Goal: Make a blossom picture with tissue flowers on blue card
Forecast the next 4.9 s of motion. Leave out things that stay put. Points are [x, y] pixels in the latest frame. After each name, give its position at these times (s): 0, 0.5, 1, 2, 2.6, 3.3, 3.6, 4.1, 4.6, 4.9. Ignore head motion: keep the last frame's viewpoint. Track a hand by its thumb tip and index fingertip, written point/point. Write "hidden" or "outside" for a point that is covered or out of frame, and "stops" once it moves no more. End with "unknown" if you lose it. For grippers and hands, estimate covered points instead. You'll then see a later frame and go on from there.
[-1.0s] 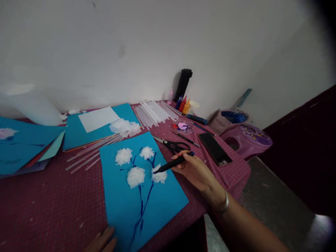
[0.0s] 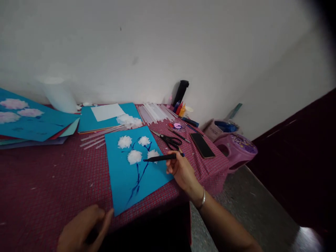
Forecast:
black marker with blue tip: [164, 157] [158, 169] [153, 174] [147, 172] [141, 174] [141, 172] [140, 172] [144, 174] [157, 183] [160, 172]
black marker cap: hidden [103, 230] [107, 230] [108, 230] [108, 230] [109, 231] [109, 229] [107, 218] [107, 218] [110, 220]
right hand: [177, 152]/[169, 154] [163, 167]/[162, 165] [154, 180]/[150, 176] [147, 175]/[143, 171] [140, 179]/[135, 176] [140, 176]/[136, 172] [139, 176]/[136, 171] [143, 178]/[140, 174] [157, 185]/[154, 180] [165, 176]/[160, 174]

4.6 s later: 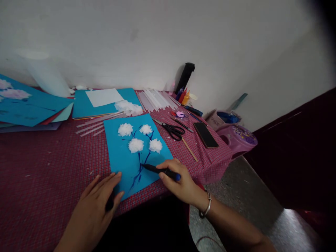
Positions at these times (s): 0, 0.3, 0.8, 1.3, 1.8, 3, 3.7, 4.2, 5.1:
black marker with blue tip: [161, 172] [163, 161] [162, 170] [160, 173] [147, 169] [144, 157] [135, 159] [152, 151] [140, 165]
right hand: [161, 174]/[157, 169] [170, 166]/[163, 163] [164, 175]/[160, 169] [161, 179]/[156, 172] [148, 175]/[143, 168] [143, 157]/[139, 155] [132, 158]/[127, 159] [151, 150]/[147, 149] [139, 168]/[134, 164]

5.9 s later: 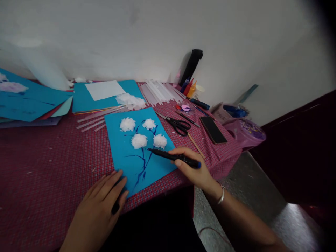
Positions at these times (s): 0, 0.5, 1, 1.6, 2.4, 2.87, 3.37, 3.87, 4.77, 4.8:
black marker with blue tip: [174, 157] [169, 162] [170, 161] [170, 160] [165, 156] [167, 160] [167, 157] [169, 153] [164, 146] [164, 147]
left hand: [127, 196]/[128, 180] [126, 197]/[120, 199] [126, 196]/[126, 180] [126, 196]/[126, 181] [126, 197]/[126, 181] [126, 197]/[127, 180] [126, 196]/[127, 180] [121, 193]/[123, 179] [126, 197]/[126, 180] [126, 197]/[126, 180]
right hand: [174, 162]/[169, 155] [170, 165]/[168, 161] [171, 163]/[170, 160] [171, 161]/[169, 158] [165, 159]/[162, 155] [168, 161]/[166, 160] [166, 160]/[164, 158] [168, 157]/[167, 152] [164, 142]/[165, 144] [163, 142]/[165, 144]

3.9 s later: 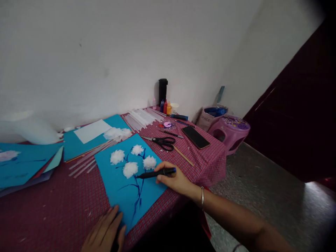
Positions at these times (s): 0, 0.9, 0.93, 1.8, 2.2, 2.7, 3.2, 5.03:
black marker with blue tip: [156, 173] [152, 167] [152, 168] [153, 169] [153, 171] [157, 171] [158, 181] [154, 136]
right hand: [156, 177]/[155, 172] [150, 163]/[153, 165] [150, 164]/[153, 165] [152, 165]/[153, 168] [152, 166]/[154, 169] [157, 164]/[156, 169] [155, 181]/[155, 180] [159, 129]/[157, 131]

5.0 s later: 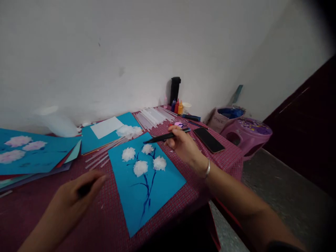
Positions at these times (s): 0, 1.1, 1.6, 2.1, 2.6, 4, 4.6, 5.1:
black marker with blue tip: [167, 137] [149, 147] [147, 150] [139, 146] [143, 151] [141, 155] [136, 156] [136, 157]
black marker cap: hidden [107, 170] [107, 171] [114, 192] [105, 190] hidden hidden hidden
right hand: [172, 130]/[170, 132] [150, 145]/[151, 145] [148, 148]/[147, 149] [138, 148]/[137, 148] [142, 149]/[144, 149] [139, 157]/[138, 156] [133, 157]/[134, 157] [134, 159]/[132, 158]

